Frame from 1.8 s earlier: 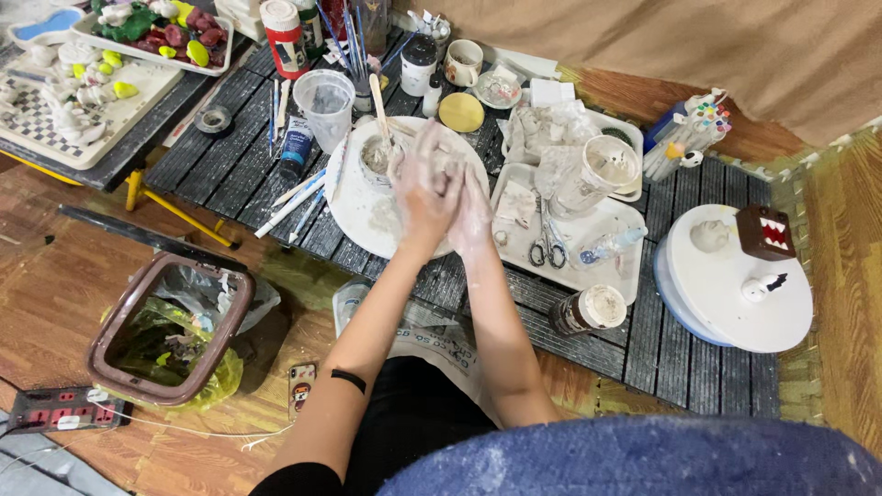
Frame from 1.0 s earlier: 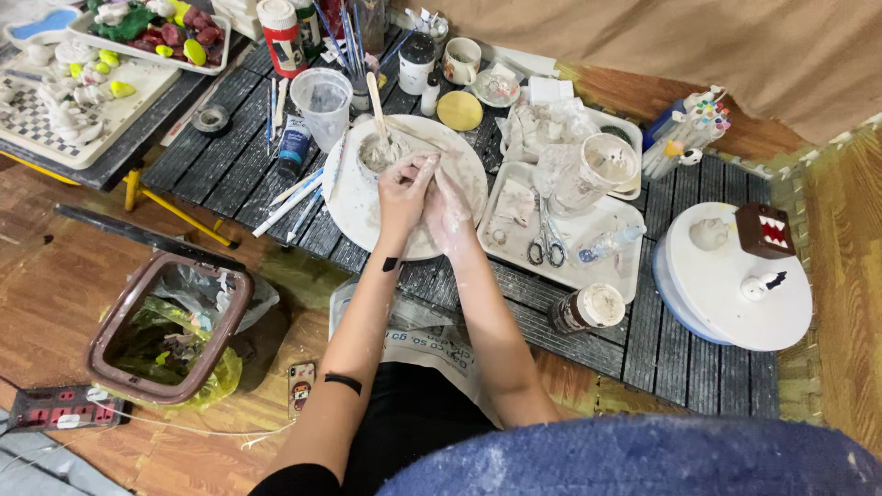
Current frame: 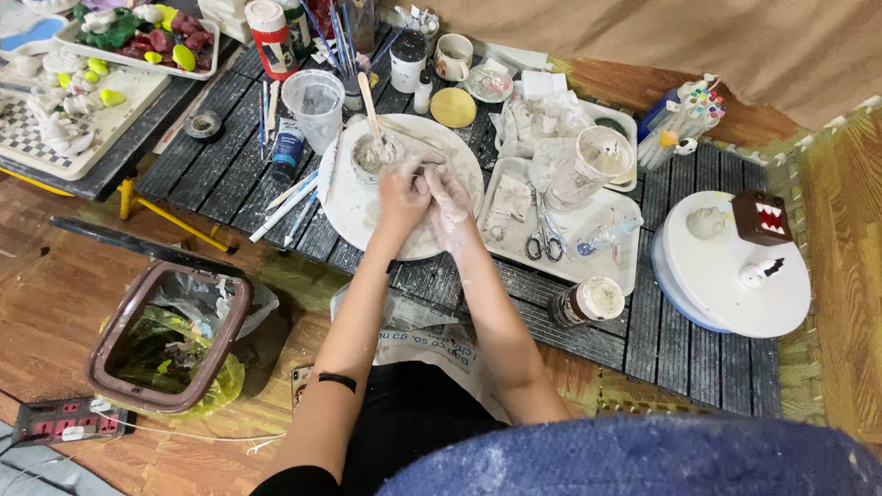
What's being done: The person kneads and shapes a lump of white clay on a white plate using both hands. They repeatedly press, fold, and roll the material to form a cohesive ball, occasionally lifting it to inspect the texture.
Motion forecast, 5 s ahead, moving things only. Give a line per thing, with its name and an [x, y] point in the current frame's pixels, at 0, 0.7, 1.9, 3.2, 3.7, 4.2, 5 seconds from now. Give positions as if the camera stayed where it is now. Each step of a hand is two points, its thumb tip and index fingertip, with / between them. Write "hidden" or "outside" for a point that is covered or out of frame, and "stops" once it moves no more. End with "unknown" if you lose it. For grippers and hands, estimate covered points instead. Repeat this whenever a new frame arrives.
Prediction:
left hand: [429, 168]/[438, 159] [429, 171]/[444, 173] [424, 161]/[436, 169] [417, 178]/[453, 162] [437, 185]/[451, 163] [430, 188]/[445, 163] [427, 187]/[438, 159]
right hand: [435, 174]/[423, 174] [424, 183]/[415, 176] [433, 182]/[428, 179] [443, 179]/[444, 165] [449, 178]/[453, 161] [437, 181]/[439, 172] [438, 178]/[441, 166]

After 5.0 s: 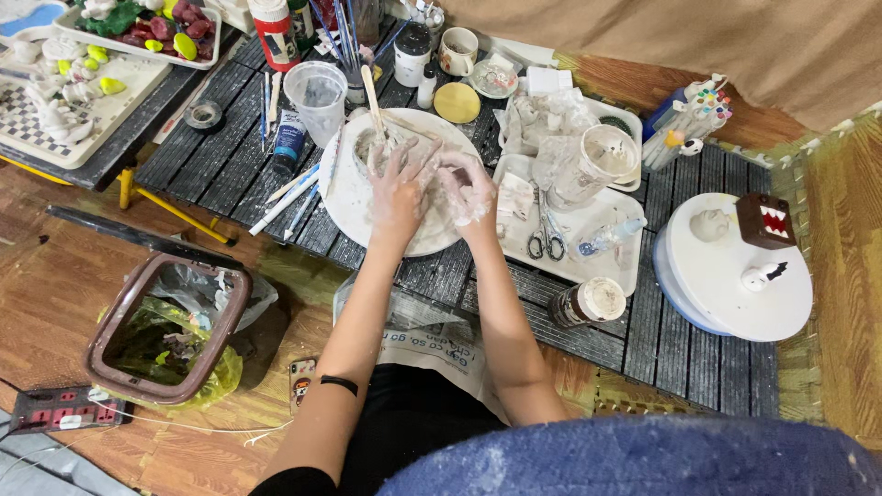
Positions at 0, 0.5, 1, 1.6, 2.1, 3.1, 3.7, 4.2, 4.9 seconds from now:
left hand: [429, 182]/[440, 153] [438, 188]/[447, 158] [440, 189]/[455, 151] [446, 198]/[448, 156] [441, 204]/[453, 167] [424, 165]/[433, 154] [433, 174]/[455, 168] [443, 178]/[452, 163] [464, 194]/[459, 173]
right hand: [440, 173]/[442, 161] [449, 164]/[447, 156] [446, 174]/[443, 154] [445, 160]/[445, 146] [441, 164]/[429, 145] [463, 145]/[428, 116] [444, 143]/[437, 122] [519, 121]/[466, 83] [548, 105]/[505, 69]

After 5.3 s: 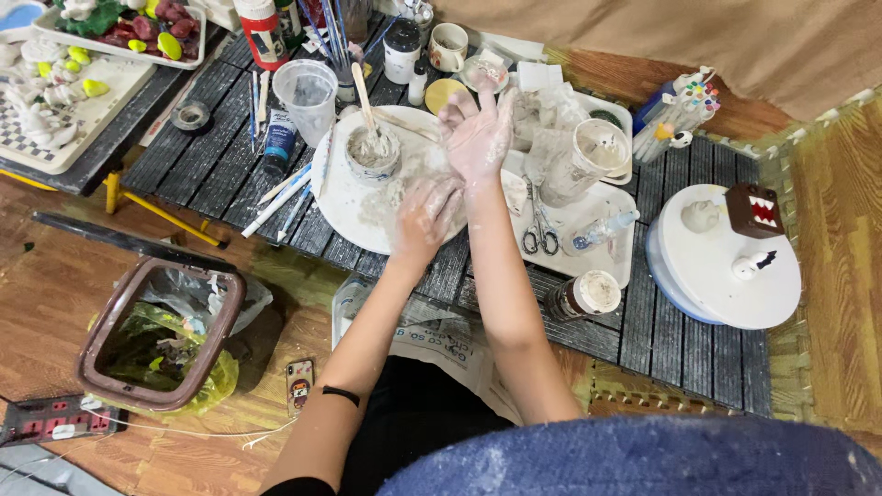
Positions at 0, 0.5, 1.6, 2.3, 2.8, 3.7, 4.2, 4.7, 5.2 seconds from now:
left hand: [458, 195]/[458, 181] [458, 191]/[447, 174] [465, 178]/[432, 132] [447, 169]/[440, 163] [431, 148]/[434, 138] [451, 167]/[451, 130] [485, 204]/[491, 170] [450, 110]/[446, 61] [460, 131]/[470, 115]
right hand: [516, 91]/[473, 72] [494, 80]/[442, 79] [474, 91]/[427, 81] [465, 107]/[419, 109] [444, 132]/[413, 131] [452, 136]/[437, 131] [486, 138]/[465, 137] [465, 157]/[452, 126] [471, 137]/[461, 120]

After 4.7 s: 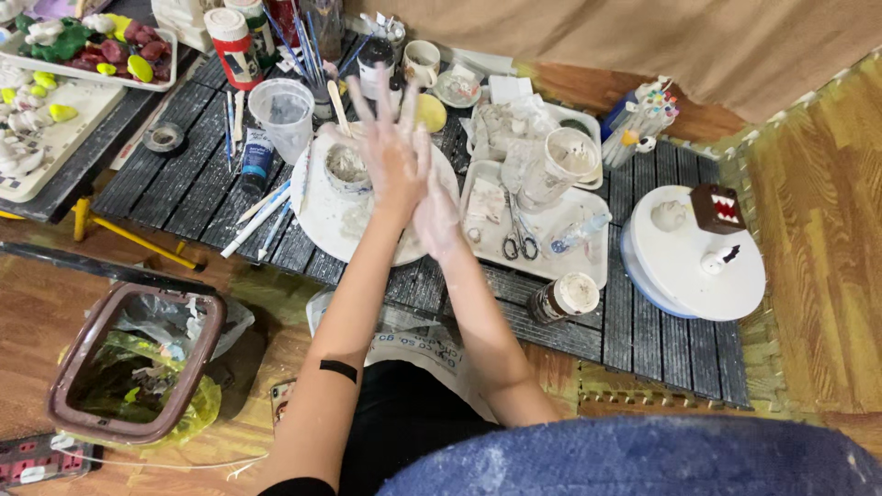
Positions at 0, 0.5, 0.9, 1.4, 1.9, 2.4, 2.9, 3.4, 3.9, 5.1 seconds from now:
left hand: [422, 121]/[415, 74] [433, 141]/[442, 125] [439, 132]/[449, 129] [381, 121]/[402, 124] [409, 140]/[447, 136] [447, 176]/[413, 136] [418, 123]/[403, 93] [410, 137]/[406, 106] [427, 189]/[423, 164] [373, 157]/[371, 156]
right hand: [439, 165]/[426, 136] [445, 145]/[434, 130] [452, 134]/[430, 126] [465, 121]/[451, 111] [464, 125]/[438, 131] [424, 118]/[430, 109] [421, 149]/[407, 135] [453, 132]/[409, 100] [441, 114]/[416, 94] [376, 223]/[384, 184]

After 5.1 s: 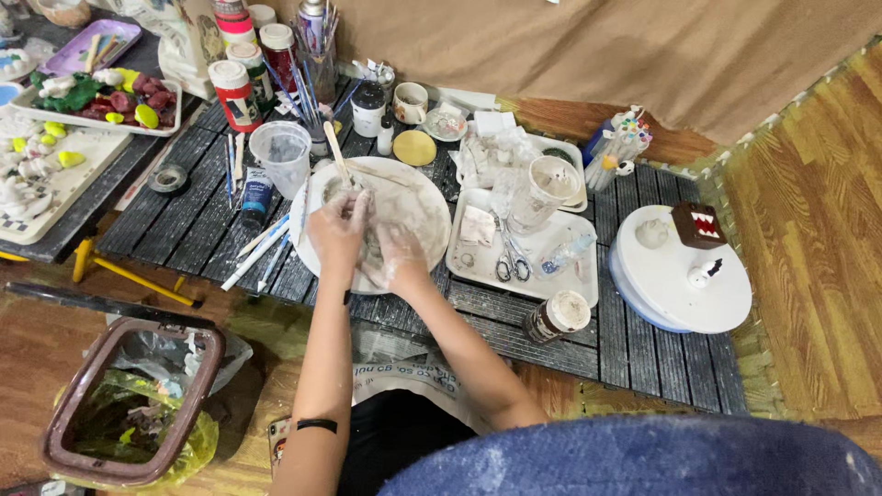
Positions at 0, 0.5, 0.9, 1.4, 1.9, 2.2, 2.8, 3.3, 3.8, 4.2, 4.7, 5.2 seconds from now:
lump of white clay: [384, 245] [442, 204] [454, 202] [423, 205] [457, 207] [468, 199] [450, 199] [424, 202] [431, 206] stops
left hand: [368, 194]/[365, 193] [434, 203]/[423, 187] [437, 183]/[455, 175] [419, 177]/[424, 190] [470, 209]/[462, 194] [460, 202]/[454, 187] [441, 205]/[441, 188] [433, 209]/[417, 179] [438, 217]/[425, 187] [437, 217]/[426, 201] [438, 208]/[431, 189] [435, 209]/[431, 194]
right hand: [372, 256]/[378, 219] [468, 193]/[447, 193] [453, 188]/[454, 176] [458, 185]/[450, 158] [472, 178]/[458, 176] [496, 171]/[479, 186] [466, 181]/[450, 182] [440, 203]/[435, 180] [447, 209]/[441, 185] [446, 205]/[440, 194] [450, 206]/[444, 187] [452, 204]/[442, 186]

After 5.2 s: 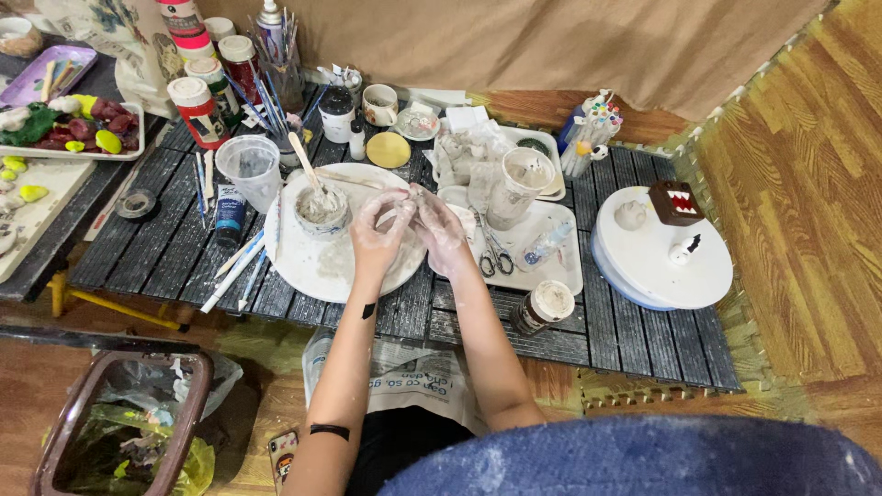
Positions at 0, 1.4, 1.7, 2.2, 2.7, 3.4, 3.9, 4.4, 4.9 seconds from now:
lump of white clay: [405, 208] [407, 212] [413, 205] [397, 207] [398, 211] [419, 212] [397, 189] [398, 193] [399, 182]
left hand: [409, 211]/[403, 196] [410, 220]/[407, 199] [407, 213]/[395, 194] [395, 198]/[385, 192] [401, 193]/[400, 195] [421, 202]/[416, 190] [398, 185]/[394, 178] [393, 183]/[395, 177] [402, 195]/[389, 171]
right hand: [426, 204]/[415, 187] [430, 187]/[417, 184] [431, 188]/[420, 179] [409, 200]/[397, 179] [421, 192]/[399, 189] [447, 180]/[431, 194] [423, 193]/[408, 162] [413, 188]/[405, 171] [411, 186]/[409, 167]

